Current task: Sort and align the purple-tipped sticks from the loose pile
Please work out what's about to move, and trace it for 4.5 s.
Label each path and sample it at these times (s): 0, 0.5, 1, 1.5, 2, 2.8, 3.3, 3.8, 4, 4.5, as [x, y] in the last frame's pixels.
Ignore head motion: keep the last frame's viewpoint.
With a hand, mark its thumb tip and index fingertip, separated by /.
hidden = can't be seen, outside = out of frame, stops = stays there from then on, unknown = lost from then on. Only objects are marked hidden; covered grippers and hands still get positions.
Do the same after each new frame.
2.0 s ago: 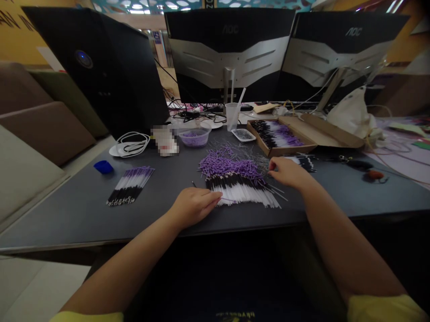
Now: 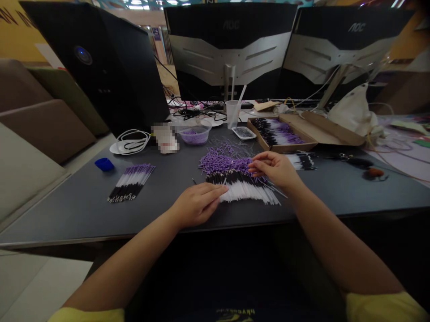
purple-tipped pen refill: [222, 191] [220, 191] [220, 191] [220, 192] [222, 187] [212, 181] [204, 176] [157, 181] [145, 183] [145, 183]
left hand: [216, 200]/[230, 190] [214, 198]/[226, 192] [213, 197]/[226, 191] [213, 198]/[226, 191] [216, 198]/[227, 185] [205, 182]/[205, 180] [188, 163]/[184, 160] unknown
right hand: [252, 162]/[255, 161] [248, 166]/[248, 167] [248, 166]/[249, 167] [244, 170]/[245, 170] [235, 183]/[234, 176] [235, 181]/[236, 185] [231, 189]/[232, 193] stops

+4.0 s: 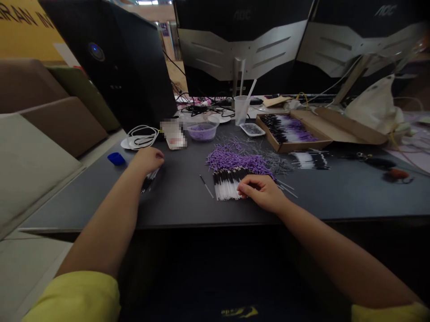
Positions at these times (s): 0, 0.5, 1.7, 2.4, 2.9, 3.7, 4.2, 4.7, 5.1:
bunch of black-and-white pen refills: [232, 185] [232, 185] [232, 185] [251, 186] [246, 190] [243, 201] [244, 200] [234, 197] [234, 198]
left hand: [162, 161]/[164, 159] [161, 164]/[161, 157] [218, 190]/[219, 177] [246, 199]/[255, 179] [245, 205]/[255, 184] [240, 219]/[252, 193] [237, 210]/[246, 186] [203, 183]/[194, 184] [202, 187]/[196, 191]
right hand: [239, 186]/[239, 193] [239, 186]/[240, 193] [271, 175]/[279, 182] [260, 178]/[271, 180] [255, 181]/[258, 184] [252, 185]/[255, 190] [259, 194]/[264, 192] [254, 219]/[253, 188] [257, 204]/[254, 179]

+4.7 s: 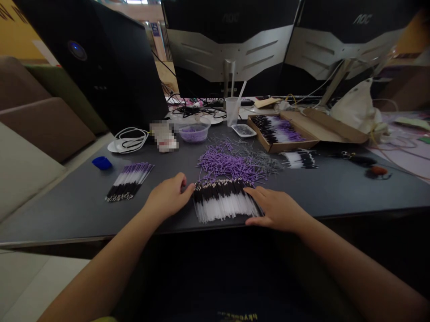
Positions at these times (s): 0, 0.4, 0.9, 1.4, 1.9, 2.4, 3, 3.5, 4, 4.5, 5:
purple-tipped pen refill: hidden hidden [176, 211] [176, 214] [172, 207] [184, 204] [195, 185] [204, 180] [219, 189] [222, 192] [221, 196]
small purple plastic tip: hidden hidden hidden hidden hidden hidden [253, 161] [233, 171] [229, 186] [229, 190] [224, 196]
left hand: [194, 187]/[186, 188] [194, 190]/[188, 195] [191, 190]/[187, 193] [192, 190]/[188, 193] [184, 197]/[181, 199] [192, 193]/[187, 197] [198, 181]/[202, 177] [207, 184]/[205, 188] [209, 202]/[224, 186] [208, 203]/[223, 189] [212, 204]/[216, 199]
right hand: [246, 221]/[245, 190] [249, 206]/[245, 181] [249, 173]/[246, 173] [253, 170]/[251, 170] [252, 171]/[251, 171] [252, 171]/[250, 172] [253, 163]/[256, 165] [242, 173]/[233, 171] [238, 187]/[231, 186] [237, 190]/[230, 189] [234, 197]/[224, 197]

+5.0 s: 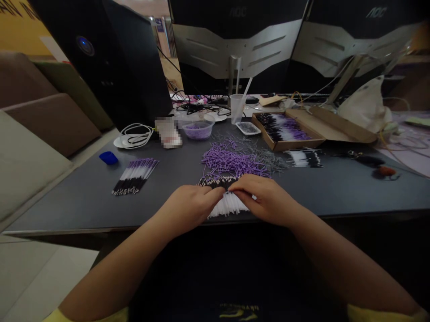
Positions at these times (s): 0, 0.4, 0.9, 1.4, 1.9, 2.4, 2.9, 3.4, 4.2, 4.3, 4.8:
purple-tipped pen refill: [225, 191] [227, 183] [231, 195] [203, 179] [199, 162] [210, 179] [217, 187] [218, 180] stops
left hand: [217, 199]/[220, 195] [224, 186]/[219, 195] [227, 201]/[229, 198] [207, 183]/[211, 179] [205, 174]/[210, 166] [209, 182]/[212, 165] [212, 195]/[221, 185] [210, 190]/[218, 181] stops
right hand: [238, 193]/[229, 192] [237, 184]/[230, 189] [237, 195]/[239, 203] [275, 170]/[279, 175] [284, 176]/[283, 177] [247, 179]/[240, 177] [238, 169]/[237, 169] [243, 165]/[238, 165] stops

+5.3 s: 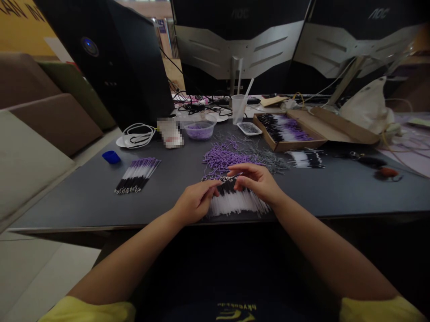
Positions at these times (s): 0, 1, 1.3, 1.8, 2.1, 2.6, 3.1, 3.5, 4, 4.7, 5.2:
purple-tipped pen refill: [224, 181] [211, 175] [189, 168] [151, 177] hidden hidden hidden hidden hidden hidden hidden
purple-tipped pen refill: hidden hidden hidden hidden hidden hidden hidden [200, 192] [194, 187] [185, 168] [201, 174]
left hand: [213, 191]/[223, 183] [196, 166]/[192, 164] [181, 151]/[179, 145] [167, 166]/[164, 152] [155, 167]/[147, 156] [196, 191]/[189, 193] [204, 196]/[199, 194] [200, 195]/[198, 195] [190, 194]/[187, 194] [182, 172]/[186, 165] [199, 177]/[200, 179]
right hand: [236, 179]/[230, 170] [231, 186]/[229, 187] [233, 185]/[233, 189] [237, 178]/[238, 185] [238, 177]/[239, 184] [256, 165]/[255, 166] [265, 185]/[265, 186] [266, 185]/[266, 185] [268, 187]/[269, 187] [262, 179]/[254, 173] [254, 172]/[248, 171]

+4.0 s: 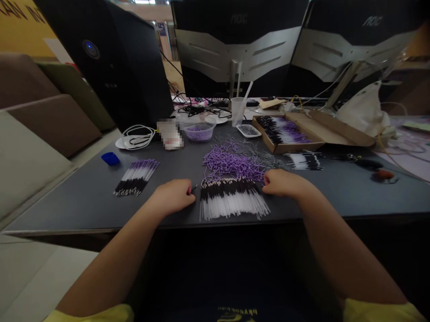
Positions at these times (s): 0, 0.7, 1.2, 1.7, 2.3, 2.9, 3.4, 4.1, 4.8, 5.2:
purple-tipped pen refill: [194, 189] [185, 169] [201, 176] [221, 187] [221, 187] [223, 191] [223, 193] [219, 183] [223, 187] [223, 186]
small purple plastic tip: hidden [255, 173] [249, 170] [239, 187] [239, 183] [229, 188] [226, 192] [230, 181] [227, 187] [227, 186]
left hand: [190, 196]/[187, 196] [182, 174]/[186, 167] [199, 179]/[200, 180] [216, 194]/[223, 185] [216, 193]/[223, 186] [217, 197]/[223, 190] [219, 197]/[223, 192] [216, 187]/[215, 186] stops
right hand: [267, 189]/[268, 189] [262, 181]/[254, 175] [254, 174]/[247, 173] [239, 189]/[241, 186] [244, 175]/[247, 174] [238, 185]/[240, 182] [237, 187]/[240, 183] [232, 182]/[232, 181] [229, 190]/[227, 189] [230, 188]/[227, 187]

